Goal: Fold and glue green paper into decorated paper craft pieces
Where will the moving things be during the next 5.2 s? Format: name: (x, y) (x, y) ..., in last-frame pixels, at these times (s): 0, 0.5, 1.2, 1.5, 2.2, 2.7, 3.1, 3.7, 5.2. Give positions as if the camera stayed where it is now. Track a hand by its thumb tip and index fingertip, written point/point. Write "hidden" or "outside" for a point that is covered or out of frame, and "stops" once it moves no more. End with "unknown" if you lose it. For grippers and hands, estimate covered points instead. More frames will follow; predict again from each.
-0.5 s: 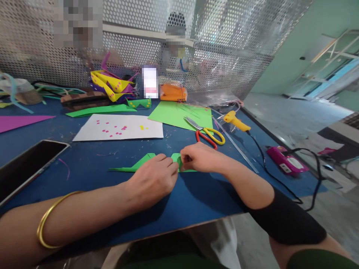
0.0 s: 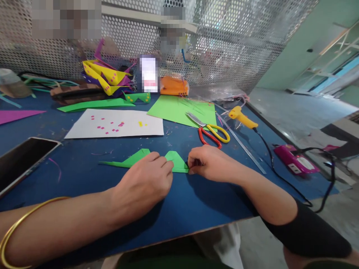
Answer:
yellow hot glue gun: (240, 117) (240, 117) (238, 113) (243, 107) (216, 157) stops
left hand: (164, 172)/(164, 179) (174, 169)/(174, 175) (169, 171)/(173, 175) (171, 169)/(174, 173) (173, 171)/(177, 173) (172, 171)/(178, 171) (169, 172)/(177, 172) (171, 172)/(177, 173) (172, 171)/(177, 173)
right hand: (192, 170)/(193, 171) (187, 169)/(188, 171) (240, 123)/(240, 116) (245, 118)/(247, 108) (211, 174)/(219, 166) (208, 176)/(222, 166) stops

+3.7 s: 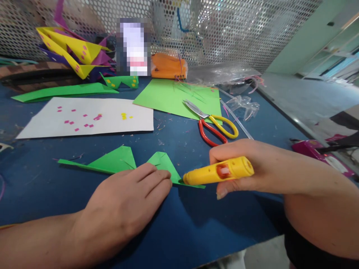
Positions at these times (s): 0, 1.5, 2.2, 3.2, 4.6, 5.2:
folded green paper glasses: (151, 161) (151, 161) (150, 162) (135, 171) (133, 176) (133, 177)
yellow hot glue gun: (222, 171) (222, 172) (225, 170) (252, 93) (271, 106) (271, 106)
left hand: (158, 188)/(169, 184) (159, 189)/(169, 184) (157, 192)/(170, 182) (177, 219)/(173, 183) (180, 235)/(170, 190) (126, 218)/(132, 183)
right hand: (211, 196)/(233, 178) (211, 194)/(235, 180) (212, 189)/(235, 180) (250, 107)/(250, 100) (191, 215)/(174, 189) (182, 214)/(176, 187)

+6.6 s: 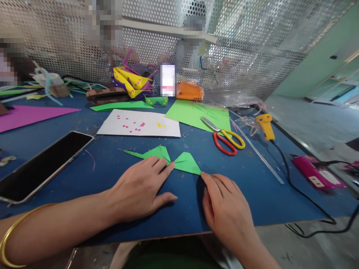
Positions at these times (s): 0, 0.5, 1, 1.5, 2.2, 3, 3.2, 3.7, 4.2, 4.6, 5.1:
yellow hot glue gun: (266, 125) (266, 125) (266, 125) (266, 125) (266, 125) (267, 121) (268, 117) (255, 125) stops
left hand: (177, 197)/(175, 165) (179, 205)/(175, 165) (175, 205)/(175, 164) (174, 202)/(175, 164) (174, 203)/(175, 166) (175, 203)/(176, 165) (175, 202)/(177, 165) (175, 203)/(176, 165) (175, 202)/(175, 164) (175, 205)/(175, 165) (177, 204)/(176, 165)
right hand: (207, 189)/(201, 174) (207, 189)/(201, 174) (208, 189)/(201, 173) (208, 189)/(200, 172) (216, 184)/(208, 169) (268, 130)/(268, 131) (268, 127)/(266, 127) (258, 133)/(261, 130) (255, 142)/(254, 132) (212, 194)/(207, 175) (196, 194)/(196, 175)

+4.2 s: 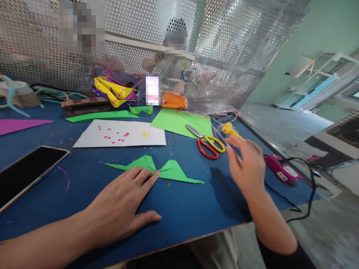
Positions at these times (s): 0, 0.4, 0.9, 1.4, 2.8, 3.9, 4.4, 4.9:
folded green paper glasses: (159, 171) (159, 171) (159, 171) (159, 171) (159, 171) (160, 172) (159, 172) (166, 178)
left hand: (162, 214)/(161, 174) (161, 218)/(161, 174) (163, 216)/(162, 175) (154, 198)/(158, 168) (160, 215)/(159, 180) (156, 197)/(158, 174) (137, 173)/(136, 175) (140, 184)/(141, 190)
right hand: (231, 147)/(230, 138) (196, 200)/(191, 182) (182, 203)/(182, 182) (181, 203)/(183, 182) (188, 196)/(187, 175) (184, 197)/(181, 180) (187, 195)/(184, 178) (206, 172)/(205, 161)

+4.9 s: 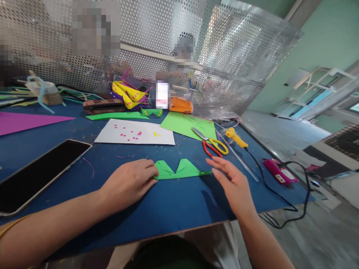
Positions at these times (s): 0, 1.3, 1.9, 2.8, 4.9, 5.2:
folded green paper glasses: (175, 174) (179, 178) (166, 171) (166, 171) (179, 177) (179, 177)
yellow hot glue gun: (234, 137) (242, 122) (182, 168) (177, 176) hidden (233, 132)
left hand: (155, 176)/(155, 182) (144, 178)/(138, 183) (141, 177)/(141, 186) (140, 177)/(140, 191) (143, 176)/(137, 182) (144, 175)/(138, 182)
right hand: (213, 168)/(211, 159) (233, 127)/(235, 126) (178, 177)/(181, 177) (169, 180)/(180, 180) unknown

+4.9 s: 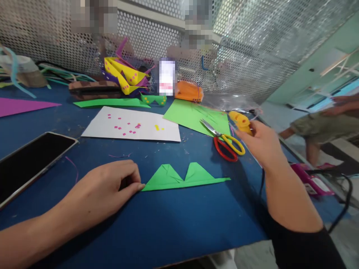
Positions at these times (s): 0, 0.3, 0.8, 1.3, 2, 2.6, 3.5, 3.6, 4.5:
yellow hot glue gun: hidden (251, 127) (249, 128) (257, 135) stops
left hand: (139, 182)/(132, 189) (140, 181)/(133, 188) (140, 180)/(133, 188) (140, 180)/(132, 188) (140, 187)/(139, 194) (158, 231)/(145, 192) (163, 230)/(148, 194) (163, 228)/(148, 194) (162, 226)/(152, 192)

